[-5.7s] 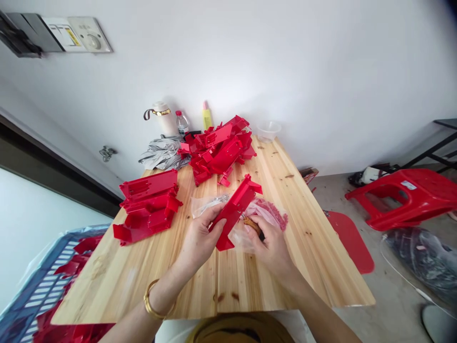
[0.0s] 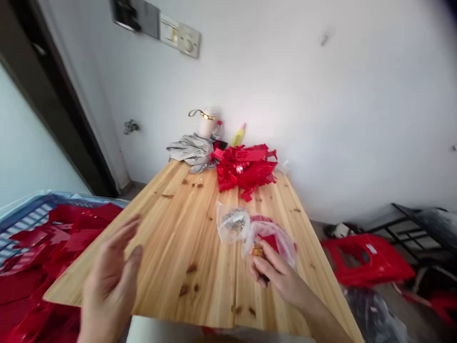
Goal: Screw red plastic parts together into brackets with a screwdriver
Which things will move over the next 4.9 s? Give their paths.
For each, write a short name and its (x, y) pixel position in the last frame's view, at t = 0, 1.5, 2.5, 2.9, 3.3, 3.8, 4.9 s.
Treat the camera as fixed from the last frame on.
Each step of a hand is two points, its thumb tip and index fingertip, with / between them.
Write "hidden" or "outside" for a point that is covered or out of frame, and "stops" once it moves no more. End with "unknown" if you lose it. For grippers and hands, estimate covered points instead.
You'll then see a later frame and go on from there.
screwdriver with amber and black handle: (259, 255) (289, 264) (278, 255) (271, 253) (268, 254) (262, 248) (285, 246)
left hand: (162, 243)/(167, 221) (279, 245)/(274, 246) (237, 227)/(239, 230) (238, 226)/(238, 228) (239, 225)/(240, 228) (258, 228)/(253, 234) (256, 180)/(260, 171)
right hand: (254, 258)/(250, 263) (285, 265)/(277, 255) (275, 254)/(267, 252) (268, 251)/(261, 252) (266, 252)/(259, 253) (259, 247)/(255, 248) (284, 248)/(274, 238)

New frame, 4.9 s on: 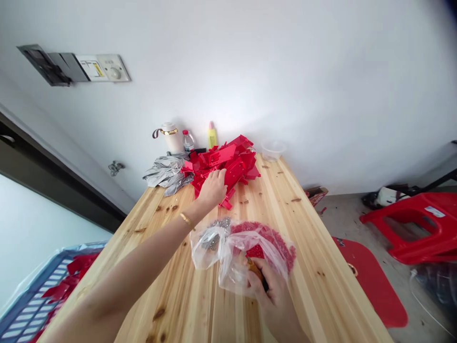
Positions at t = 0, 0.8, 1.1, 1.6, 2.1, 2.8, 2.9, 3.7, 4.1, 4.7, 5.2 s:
screwdriver with amber and black handle: (256, 271) (236, 256) (234, 263) (231, 263) (226, 257) (227, 319) (245, 315) (267, 296) (256, 298) (253, 292) (254, 298)
red plastic bracket part: (230, 175) (212, 235) (213, 250) (213, 252) (214, 245) (165, 221) stops
left hand: (224, 187)/(226, 174) (210, 237)/(216, 226) (209, 253)/(217, 241) (209, 257)/(216, 246) (209, 256)/(216, 253) (172, 220)/(175, 208) (194, 231)/(198, 221) (252, 265)/(252, 268) (237, 270)/(240, 271) (242, 279)/(244, 277) (238, 274)/(241, 268)
right hand: (252, 275)/(243, 260) (233, 259)/(228, 258) (231, 264)/(226, 260) (231, 268)/(227, 260) (228, 261)/(226, 261) (223, 325)/(218, 335) (242, 319)/(236, 323) (263, 297)/(255, 287) (252, 300)/(244, 286) (249, 296)/(243, 295) (253, 289)/(247, 299)

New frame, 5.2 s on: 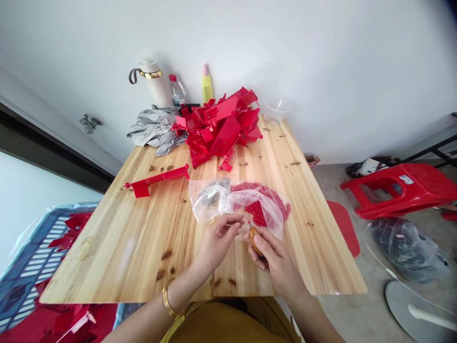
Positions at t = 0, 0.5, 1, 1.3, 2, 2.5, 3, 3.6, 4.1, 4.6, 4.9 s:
screwdriver with amber and black handle: (254, 241) (246, 235) (232, 222) (228, 220) (243, 216) (260, 213) (241, 203) (232, 208) (230, 208) (213, 243) (230, 250)
red plastic bracket part: hidden hidden hidden hidden hidden (231, 146) (222, 183) (215, 193) (216, 200) (137, 205) (152, 190)
left hand: (238, 223)/(241, 219) (215, 203)/(219, 205) (214, 199)/(215, 203) (217, 204)/(218, 205) (228, 181)/(229, 178) (225, 159)/(226, 150) (216, 201)/(219, 185) (212, 214)/(214, 197) (210, 219)/(211, 204) (137, 213)/(148, 198) (137, 201)/(144, 189)
right hand: (254, 235)/(247, 242) (246, 239)/(244, 252) (230, 224)/(230, 236) (225, 222)/(223, 229) (240, 217)/(233, 210) (258, 216)/(248, 212) (239, 204)/(233, 200) (237, 212)/(233, 203) (228, 211)/(226, 225) (214, 246)/(209, 246) (231, 255)/(225, 255)

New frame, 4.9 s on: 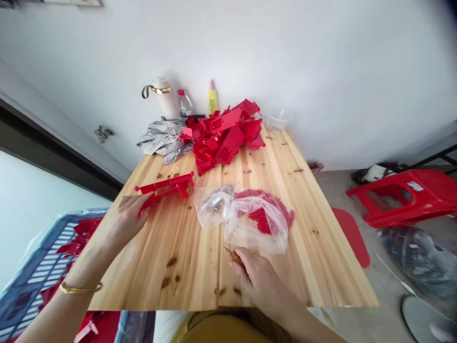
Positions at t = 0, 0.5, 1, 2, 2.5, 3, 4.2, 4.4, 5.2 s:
screwdriver with amber and black handle: (236, 257) (282, 251) (273, 247) (248, 243) (256, 236) (252, 235) (255, 230) (258, 235) (264, 220)
red plastic bracket part: (231, 144) (231, 144) (231, 144) (231, 144) (231, 144) (231, 144) (231, 144) (231, 142) (228, 181)
left hand: (146, 208)/(152, 196) (254, 224)/(258, 226) (255, 217)/(255, 219) (237, 227)/(240, 228) (222, 218)/(225, 213) (221, 209)/(224, 209) (232, 171)/(231, 158) (231, 157)/(225, 142) (217, 181)/(227, 170)
right hand: (236, 263)/(231, 262) (278, 253)/(271, 243) (269, 249)/(262, 241) (248, 247)/(242, 235) (253, 236)/(249, 245) (247, 237)/(246, 246) (253, 234)/(246, 221) (256, 237)/(248, 228) (261, 221)/(255, 224)

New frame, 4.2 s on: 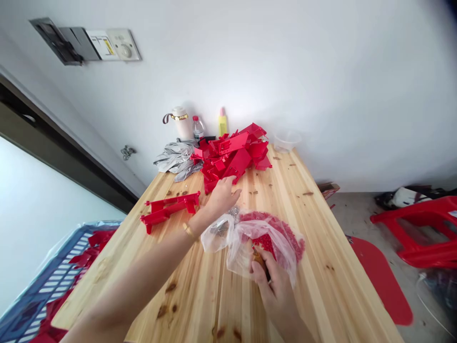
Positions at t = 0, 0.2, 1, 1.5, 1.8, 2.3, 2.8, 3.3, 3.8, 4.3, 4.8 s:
screwdriver with amber and black handle: (259, 260) (262, 266) (269, 249) (253, 253) (246, 252) (237, 256) (238, 255) (242, 258) (240, 258) (239, 265) (239, 268)
red plastic bracket part: (238, 165) (239, 163) (234, 204) (238, 237) (235, 244) (221, 247) (220, 244) (223, 242) (219, 243) (219, 237) (220, 238)
left hand: (238, 193)/(237, 179) (238, 177)/(233, 163) (222, 204)/(232, 193) (225, 248)/(235, 227) (232, 262)/(238, 235) (219, 266)/(222, 239) (221, 262)/(221, 238) (223, 257)/(223, 238) (210, 248)/(210, 231) (223, 254)/(226, 255) (221, 256)/(224, 258)
right hand: (256, 265)/(250, 248) (260, 268)/(252, 256) (265, 251)/(259, 254) (250, 255)/(245, 248) (251, 257)/(244, 249) (240, 260)/(235, 262) (240, 262)/(237, 260) (241, 262)/(236, 263) (236, 260)/(231, 258) (233, 267)/(229, 269) (234, 271)/(230, 271)

